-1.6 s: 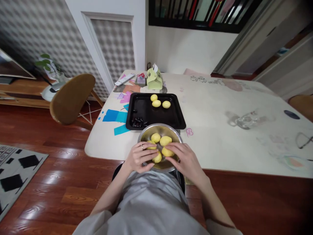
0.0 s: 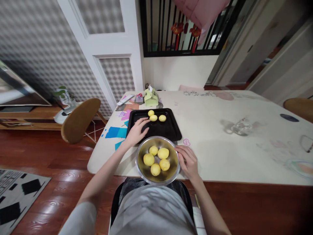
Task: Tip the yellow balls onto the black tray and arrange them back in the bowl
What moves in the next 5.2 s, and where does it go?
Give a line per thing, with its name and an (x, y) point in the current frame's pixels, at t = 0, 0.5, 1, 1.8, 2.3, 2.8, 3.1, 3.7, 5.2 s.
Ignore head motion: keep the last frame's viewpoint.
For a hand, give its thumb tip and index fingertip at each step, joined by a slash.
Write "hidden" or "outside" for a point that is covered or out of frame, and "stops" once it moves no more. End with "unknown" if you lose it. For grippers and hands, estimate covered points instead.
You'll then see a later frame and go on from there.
yellow lemon: (154, 118) (154, 118) (153, 123) (158, 159) stops
yellow lemon: (162, 118) (162, 118) (162, 118) (162, 118) (162, 118) (162, 118) (162, 118) (162, 118) (169, 148)
left hand: (148, 128)/(152, 121) (152, 122)/(156, 117) (153, 127)/(155, 120) (157, 165)/(162, 156) (159, 163)/(162, 152) (157, 162)/(162, 155) (158, 162)/(159, 156) (158, 162)/(162, 156) (146, 163)/(153, 159)
right hand: (180, 154)/(173, 150) (180, 154)/(173, 150) (180, 154)/(173, 151) (181, 154)/(173, 150) (180, 155)/(174, 150) (168, 165)/(165, 167) (169, 164)/(167, 167) (166, 163)/(162, 164) (173, 154)/(169, 147)

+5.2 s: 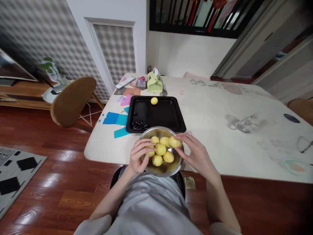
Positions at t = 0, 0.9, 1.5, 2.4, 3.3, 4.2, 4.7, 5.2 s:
yellow lemon: (175, 142) (173, 148) stops
yellow lemon: (154, 101) (154, 101) (153, 101) (161, 120) (160, 134) stops
long dark grape: hidden hidden hidden hidden hidden hidden (137, 124) (158, 141)
left hand: (149, 154)/(156, 151) (150, 154)/(157, 152) (150, 154)/(156, 152) (150, 154)/(157, 152) (150, 154)/(156, 152) (135, 122)/(136, 118) (138, 123)/(139, 123) (156, 142)/(157, 142)
right hand: (177, 147)/(174, 139) (173, 148)/(171, 139) (159, 107)/(151, 99) (165, 125)/(159, 116) (166, 137)/(164, 133) (180, 152)/(173, 145) stops

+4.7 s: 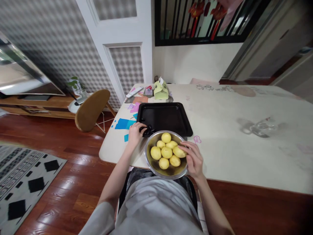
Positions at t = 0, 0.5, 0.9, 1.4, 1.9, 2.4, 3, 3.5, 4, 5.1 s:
long dark grape: (145, 129) (164, 144) stops
long dark grape: hidden hidden hidden hidden hidden (151, 125) (161, 150) stops
left hand: (146, 128)/(147, 128) (162, 145)/(164, 145) (161, 146)/(164, 145) (149, 130)/(153, 127) (149, 128)/(156, 128) (151, 125)/(154, 125) (160, 153)/(164, 154) (151, 137)/(155, 136) (154, 130)/(156, 129) (165, 142)/(169, 140)

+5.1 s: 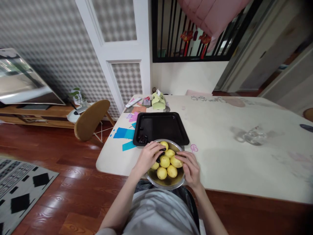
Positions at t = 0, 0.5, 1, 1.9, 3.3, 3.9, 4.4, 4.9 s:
long dark grape: (164, 149) (163, 150) (164, 151) (168, 154) stops
long dark grape: hidden hidden hidden hidden (144, 141) (149, 149) (163, 168) (163, 169)
left hand: (163, 150)/(166, 149) (162, 151)/(166, 150) (163, 152)/(167, 151) (163, 156)/(170, 155) (141, 143)/(144, 140) (149, 151)/(153, 147) (162, 170)/(167, 168) (163, 170)/(168, 168)

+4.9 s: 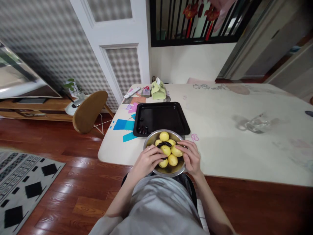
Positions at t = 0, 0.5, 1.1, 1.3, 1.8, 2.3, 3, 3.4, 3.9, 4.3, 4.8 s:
long dark grape: hidden hidden hidden hidden hidden hidden hidden (146, 127) (165, 150) (171, 153) (172, 154)
left hand: (164, 159)/(169, 157) (165, 159)/(168, 157) (169, 161)/(171, 161) (166, 160)/(170, 159) (166, 159)/(169, 158) (141, 128)/(144, 126) (140, 127)/(146, 125) (145, 127)/(148, 126) (161, 152)/(164, 151) (171, 156)/(173, 157) (176, 162)/(175, 160)

